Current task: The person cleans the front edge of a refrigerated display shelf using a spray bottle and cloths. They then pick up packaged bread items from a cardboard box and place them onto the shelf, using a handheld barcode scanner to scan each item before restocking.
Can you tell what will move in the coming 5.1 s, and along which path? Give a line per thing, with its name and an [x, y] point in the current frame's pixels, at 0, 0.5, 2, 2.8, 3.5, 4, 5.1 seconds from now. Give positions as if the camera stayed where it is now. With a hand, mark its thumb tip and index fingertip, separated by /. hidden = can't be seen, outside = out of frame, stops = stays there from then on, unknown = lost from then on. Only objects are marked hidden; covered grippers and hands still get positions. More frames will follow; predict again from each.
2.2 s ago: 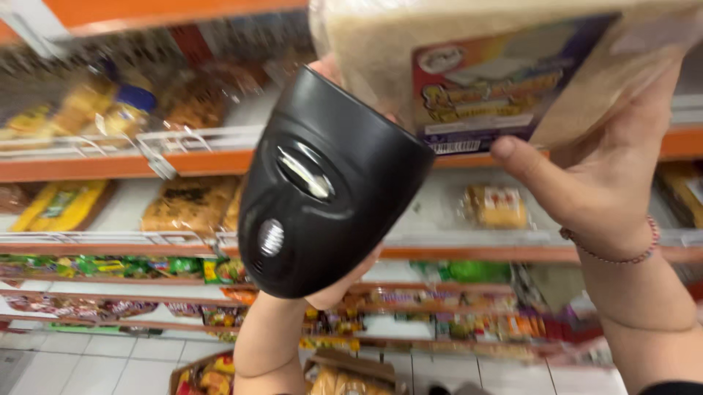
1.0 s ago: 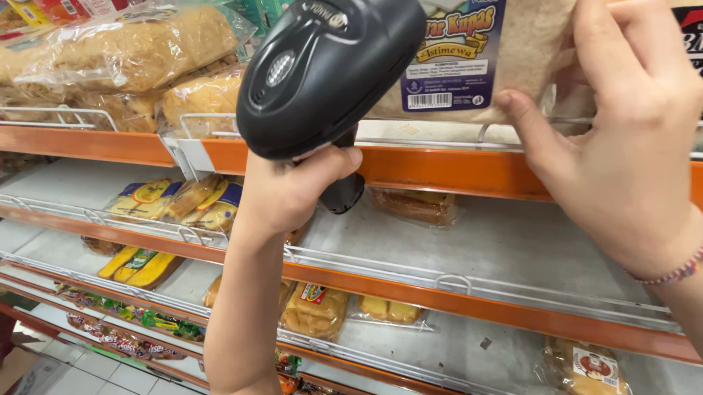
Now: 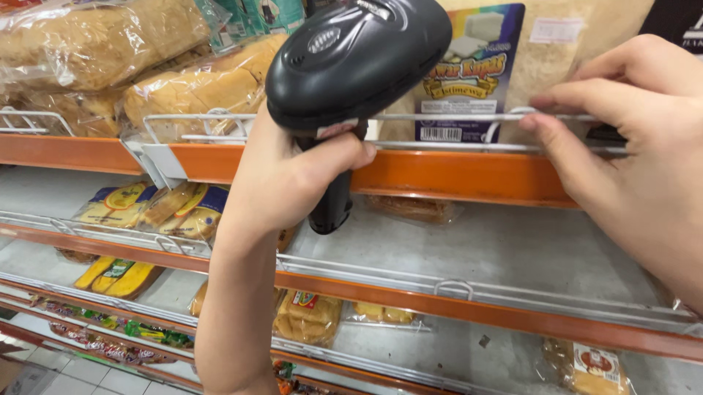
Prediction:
black handheld barcode scanner: [351, 71] [389, 81] outside outside outside outside outside
left hand: [363, 148]/[354, 120] [389, 149]/[381, 78] outside outside outside outside outside
right hand: [533, 117]/[547, 95] outside outside outside outside outside outside

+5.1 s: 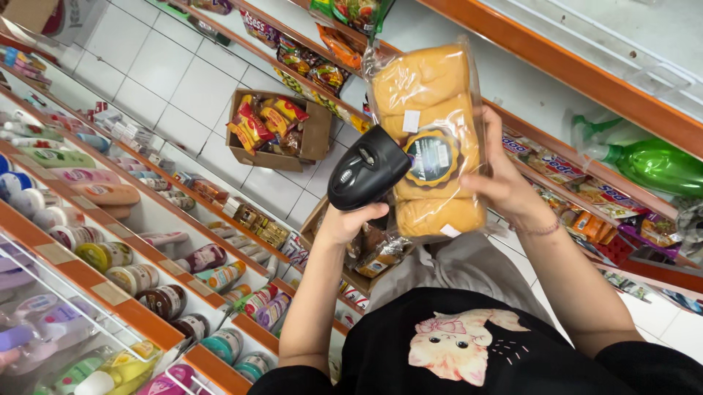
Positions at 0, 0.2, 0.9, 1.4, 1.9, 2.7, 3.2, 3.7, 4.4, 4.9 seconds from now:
black handheld barcode scanner: [367, 170] [354, 161] [345, 144] [336, 41] [362, 5] outside [329, 140] [316, 276] [330, 284] [335, 254]
large pack of golden buns with round label: [428, 140] [429, 130] [454, 9] outside outside outside hidden hidden hidden hidden
wrapped oblong bread with blue cupcake label: hidden hidden hidden hidden hidden hidden hidden [330, 245] [334, 256] [355, 222]
left hand: [384, 211]/[383, 176] [375, 206]/[369, 146] [371, 186]/[379, 115] [369, 85]/[344, 2] [390, 56]/[379, 11] [396, 40]/outside [362, 155]/[351, 147] [332, 271]/[330, 273] [345, 283]/[340, 277] [359, 262]/[344, 250]
right hand: [459, 185]/[471, 111] [453, 207]/[471, 102] [462, 86]/[518, 2] [460, 75]/outside outside [499, 12]/[503, 10] [449, 84]/[464, 69] [352, 222]/[342, 209] [337, 260]/[331, 242] [360, 208]/[358, 183]

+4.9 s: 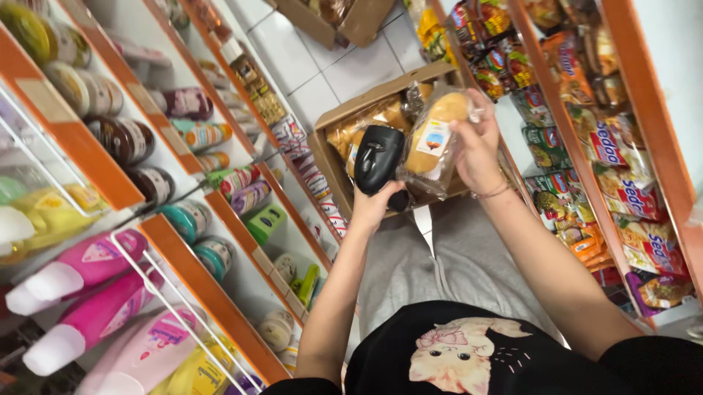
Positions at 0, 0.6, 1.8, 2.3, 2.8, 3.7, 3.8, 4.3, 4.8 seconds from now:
black handheld barcode scanner: [379, 160] [436, 109] [645, 364] outside [666, 378] outside outside outside outside
wrapped oblong bread with blue cupcake label: [436, 137] [604, 151] outside outside outside outside outside outside outside
left hand: [403, 183]/[391, 161] [496, 171]/[501, 125] outside outside outside outside outside outside outside
right hand: [453, 123]/[467, 91] [684, 169]/[689, 151] outside outside outside outside outside outside outside

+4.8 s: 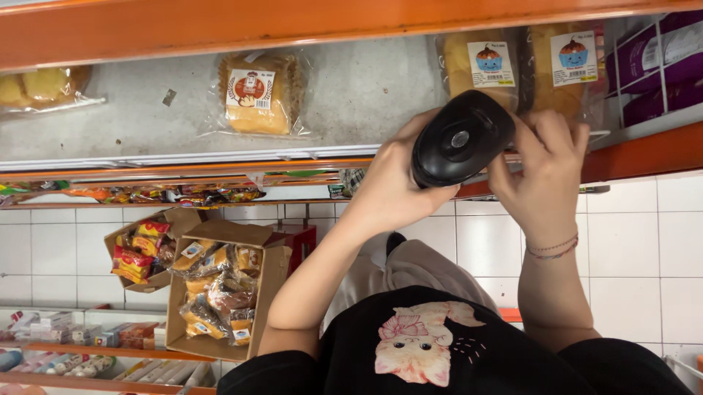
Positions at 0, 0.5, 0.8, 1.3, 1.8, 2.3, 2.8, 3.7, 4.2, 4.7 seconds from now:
black handheld barcode scanner: [461, 139] [333, 184] [246, 247] [206, 290] [205, 271] [195, 282] [206, 290] stops
wrapped oblong bread with blue cupcake label: hidden hidden hidden hidden hidden [207, 249] [275, 255] [443, 206] [328, 232] [228, 249]
olive and checkered cloth bundle: [363, 160] [363, 160] [363, 160] [363, 160] [363, 160] [363, 160] [363, 160] [404, 151] [268, 237] [217, 268]
left hand: [454, 186]/[457, 135] [343, 225]/[320, 196] [253, 264]/[237, 259] [206, 295]/[191, 298] [203, 280]/[176, 281] [188, 266]/[171, 273] [252, 252]/[237, 231] [382, 176]/[384, 145] [269, 275]/[246, 255] [204, 276]/[209, 272]
right hand: [497, 141]/[503, 118] [372, 185]/[372, 174] [233, 237]/[222, 234] [219, 241]/[216, 228] [213, 230]/[224, 229] [220, 253]/[223, 239] [291, 251]/[284, 243] [445, 210]/[432, 196] [327, 235]/[317, 218] [218, 248]/[220, 246]

